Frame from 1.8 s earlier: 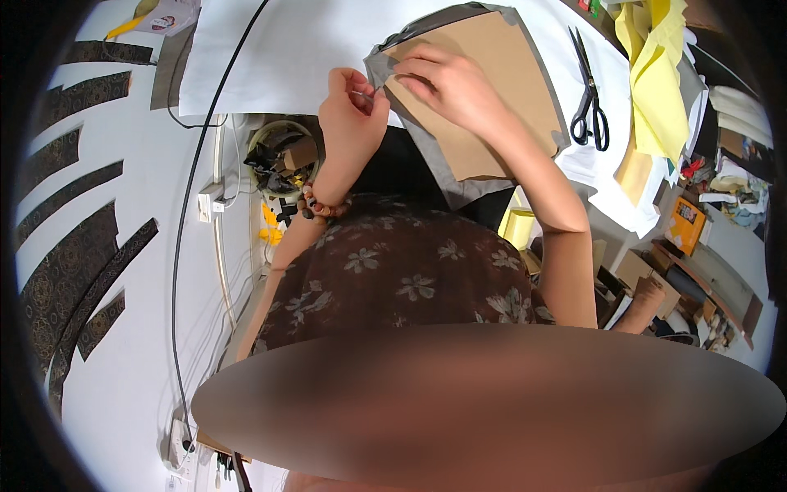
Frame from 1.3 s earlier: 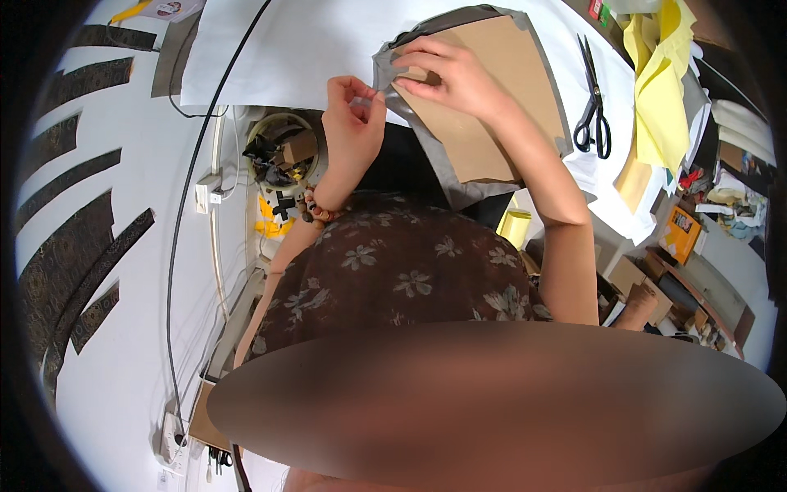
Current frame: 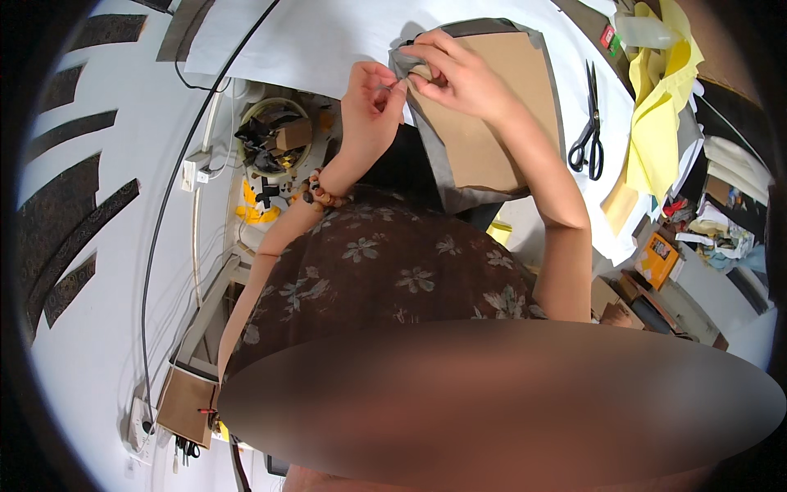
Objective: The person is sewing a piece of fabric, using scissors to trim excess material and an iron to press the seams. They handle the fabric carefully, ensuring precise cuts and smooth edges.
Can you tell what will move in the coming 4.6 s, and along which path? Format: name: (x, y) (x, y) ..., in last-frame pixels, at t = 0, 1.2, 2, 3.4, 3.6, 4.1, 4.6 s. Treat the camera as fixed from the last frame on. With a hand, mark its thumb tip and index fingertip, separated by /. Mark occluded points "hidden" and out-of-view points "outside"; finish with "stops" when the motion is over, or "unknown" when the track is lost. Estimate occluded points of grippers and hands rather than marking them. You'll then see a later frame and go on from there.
left hand: (404, 86)/(388, 76) (409, 88)/(387, 73) (427, 78)/(406, 45) (385, 66)/(386, 40) (389, 62)/(395, 41) (385, 64)/(390, 36) (381, 69)/(387, 42)
right hand: (416, 78)/(407, 57) (416, 70)/(402, 51) (417, 55)/(418, 46) (426, 51)/(413, 45) (448, 24)/(446, 19) (397, 63)/(421, 63) (404, 59)/(428, 72)

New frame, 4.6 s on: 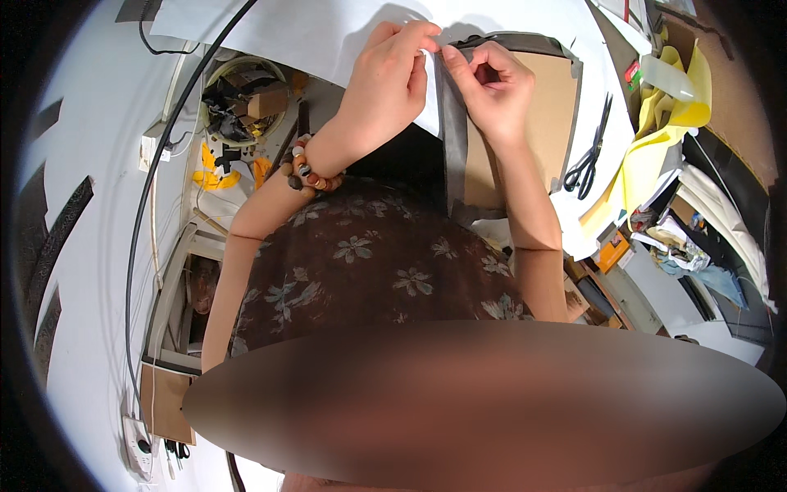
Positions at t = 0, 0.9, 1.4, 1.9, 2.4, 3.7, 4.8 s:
left hand: (417, 59)/(437, 33) (420, 109)/(438, 70) (448, 116)/(454, 99) (438, 112)/(449, 93) (418, 90)/(443, 53) (439, 97)/(463, 74) (461, 48)/(458, 45)
right hand: (445, 53)/(467, 73) (453, 50)/(469, 71) (459, 43)/(462, 61) (458, 39)/(461, 60) (457, 41)/(461, 60) (462, 34)/(460, 55) (581, 169)/(592, 163)

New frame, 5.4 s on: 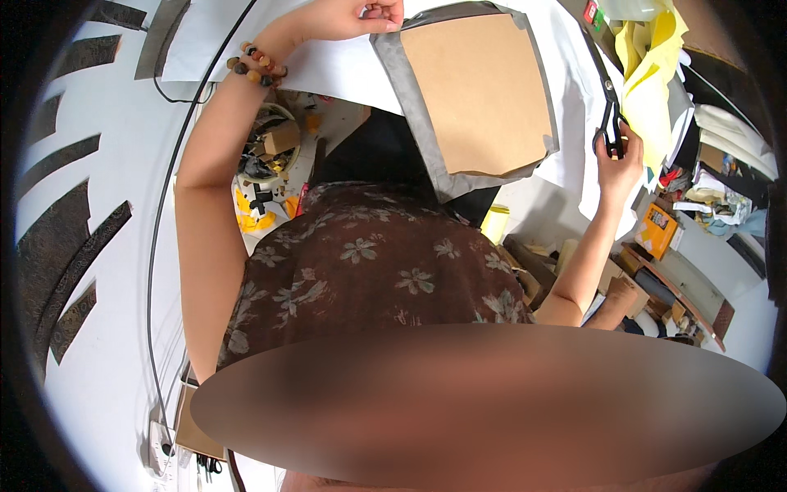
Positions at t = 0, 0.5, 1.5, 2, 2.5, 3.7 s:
black scissors: (611, 96) (494, 49) (482, 39) (483, 45) (598, 81) (582, 107)
right hand: (601, 134)/(620, 125) (538, 87)/(530, 53) (528, 69)/(517, 41) (531, 81)/(521, 50) (595, 120)/(606, 108) (410, 54)/(394, 47)

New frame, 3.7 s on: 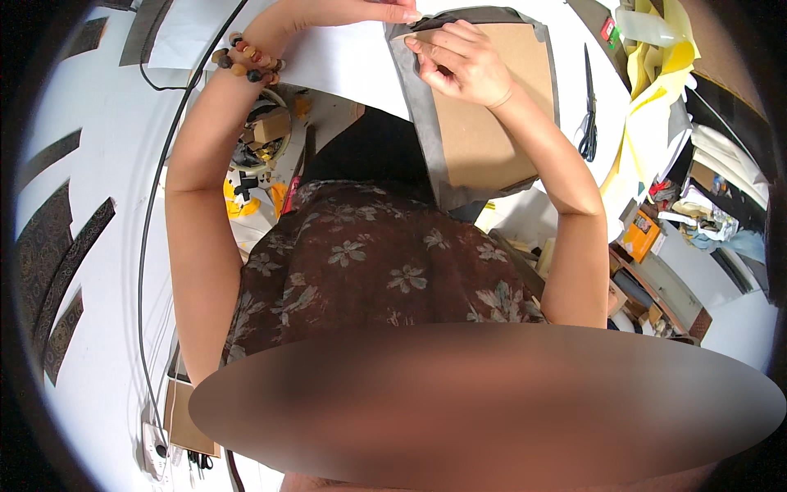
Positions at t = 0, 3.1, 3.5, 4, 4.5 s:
brown cardboard panel with gray fabric edging: (482, 103) (505, 116) (510, 97) (483, 55) (462, 65)
copper and black iron: hidden hidden (602, 254) (539, 176) (513, 143)
left hand: (409, 21)/(406, 21) (481, 124)/(489, 131) (486, 115)/(504, 119) (455, 88)/(470, 70) (433, 54)/(457, 35)

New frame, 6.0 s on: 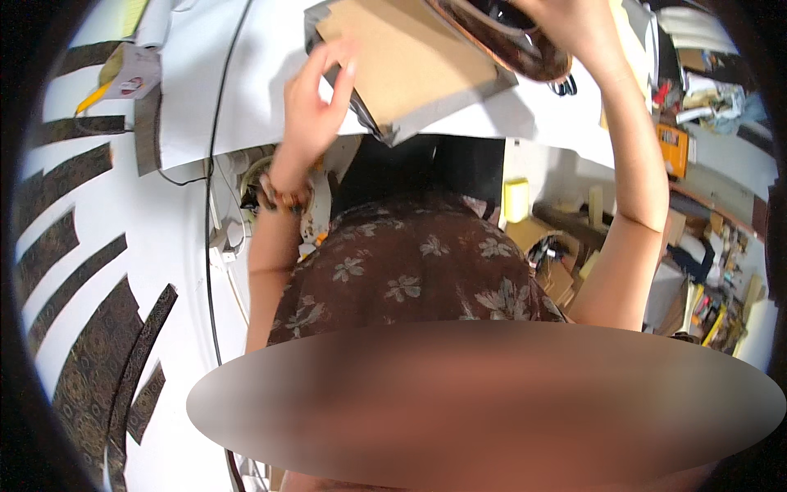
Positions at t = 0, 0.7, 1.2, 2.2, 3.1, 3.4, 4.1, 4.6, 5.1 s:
brown cardboard panel with gray fabric edging: (406, 55) (414, 46) (418, 47) (509, 40) (524, 52) (524, 53) (516, 49) (516, 53) (506, 60)
left hand: (349, 65)/(356, 53) (418, 148)/(423, 139) (413, 126)/(421, 131) (446, 90)/(443, 46) (453, 103)/(479, 61) (462, 101)/(485, 63) (474, 104)/(483, 69) (461, 113)/(487, 62) (459, 120)/(477, 68)

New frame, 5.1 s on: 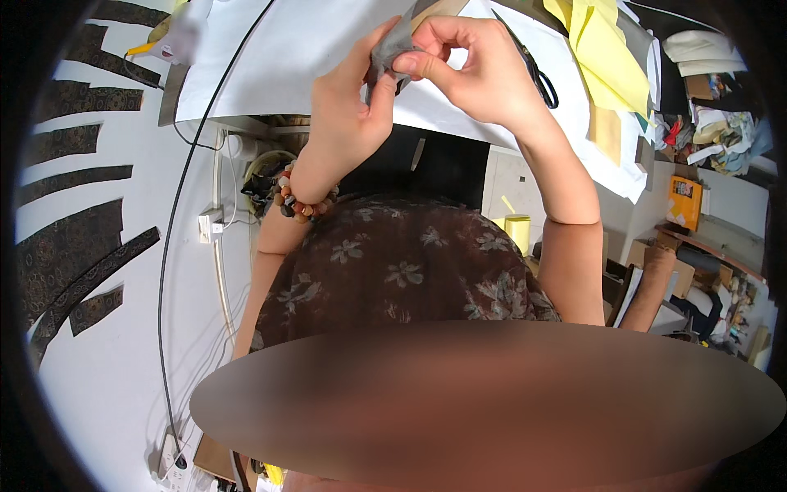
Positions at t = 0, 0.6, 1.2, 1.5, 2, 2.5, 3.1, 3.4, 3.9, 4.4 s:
brown cardboard panel with gray fabric edging: (421, 18) (415, 21) (422, 19) (425, 16) (421, 9) (390, 71) (377, 79) (372, 82) (364, 87) (357, 92)
black scissors: (530, 61) (530, 61) (530, 61) (530, 61) (530, 61) (529, 62) (534, 59) (473, 33) (357, 58) (344, 60)
left hand: (389, 71)/(393, 24) (392, 68)/(388, 31) (410, 68)/(400, 27) (407, 61)/(397, 25) (395, 54)/(386, 24) (318, 70)/(315, 66) (295, 91)/(295, 86) (292, 95)/(287, 93) (288, 99)/(284, 96) (283, 102)/(279, 101)
right hand: (396, 68)/(418, 65) (408, 54)/(421, 56) (398, 51)/(423, 58) (415, 47)/(423, 36) (408, 46)/(419, 26) (534, 88)/(540, 77) (543, 92)/(551, 85) (491, 69)/(493, 46) (408, 57)/(384, 37) (400, 54)/(367, 37)

